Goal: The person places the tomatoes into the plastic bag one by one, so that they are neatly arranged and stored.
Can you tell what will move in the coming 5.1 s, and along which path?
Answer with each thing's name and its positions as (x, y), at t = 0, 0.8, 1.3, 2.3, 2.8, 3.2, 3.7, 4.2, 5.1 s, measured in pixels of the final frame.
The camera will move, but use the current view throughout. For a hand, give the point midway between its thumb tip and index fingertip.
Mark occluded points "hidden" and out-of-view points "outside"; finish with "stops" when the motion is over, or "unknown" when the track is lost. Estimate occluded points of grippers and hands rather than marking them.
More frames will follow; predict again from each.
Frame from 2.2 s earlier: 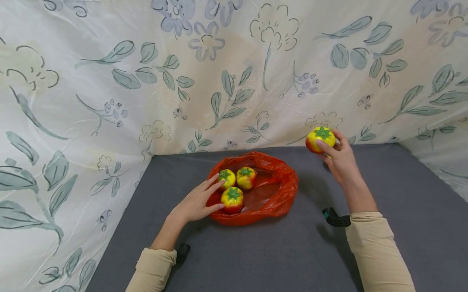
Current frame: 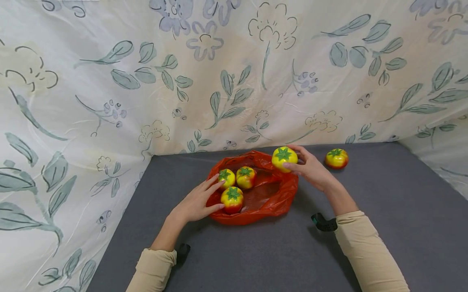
yellow-red tomato with green stem: (284, 159) (275, 168) (270, 172) (264, 179) (261, 183) (259, 185) (257, 188) (257, 189) (257, 192)
right hand: (287, 154) (276, 164) (271, 169) (264, 176) (261, 180) (260, 183) (258, 184) (258, 187) (258, 190)

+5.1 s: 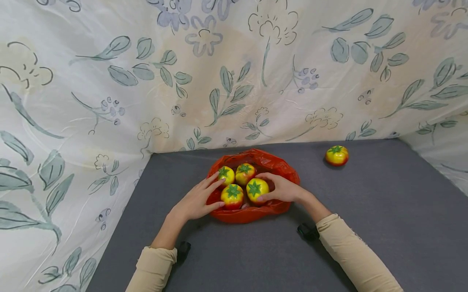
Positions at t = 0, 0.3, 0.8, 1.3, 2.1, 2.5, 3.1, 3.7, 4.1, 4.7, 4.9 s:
right hand: (258, 188) (259, 186) (259, 186) (258, 187) (258, 184) (261, 178) (280, 156) (306, 141) (316, 136) (327, 132) (333, 131)

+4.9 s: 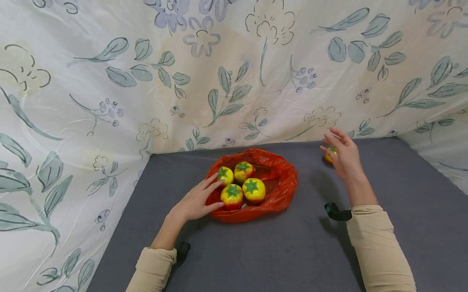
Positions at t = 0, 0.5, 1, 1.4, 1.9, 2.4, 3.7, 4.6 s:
right hand: (331, 130) (339, 130) (344, 129) (350, 130) (356, 132) (361, 137) (351, 143) (340, 149)

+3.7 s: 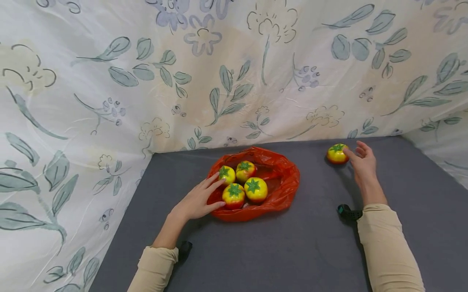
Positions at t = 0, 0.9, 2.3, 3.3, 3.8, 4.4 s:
yellow-red tomato with green stem: (338, 154) (338, 154) (330, 139) (296, 146) (286, 154) (276, 160)
right hand: (355, 143) (343, 148) (337, 132) (302, 141) (291, 150) (281, 157)

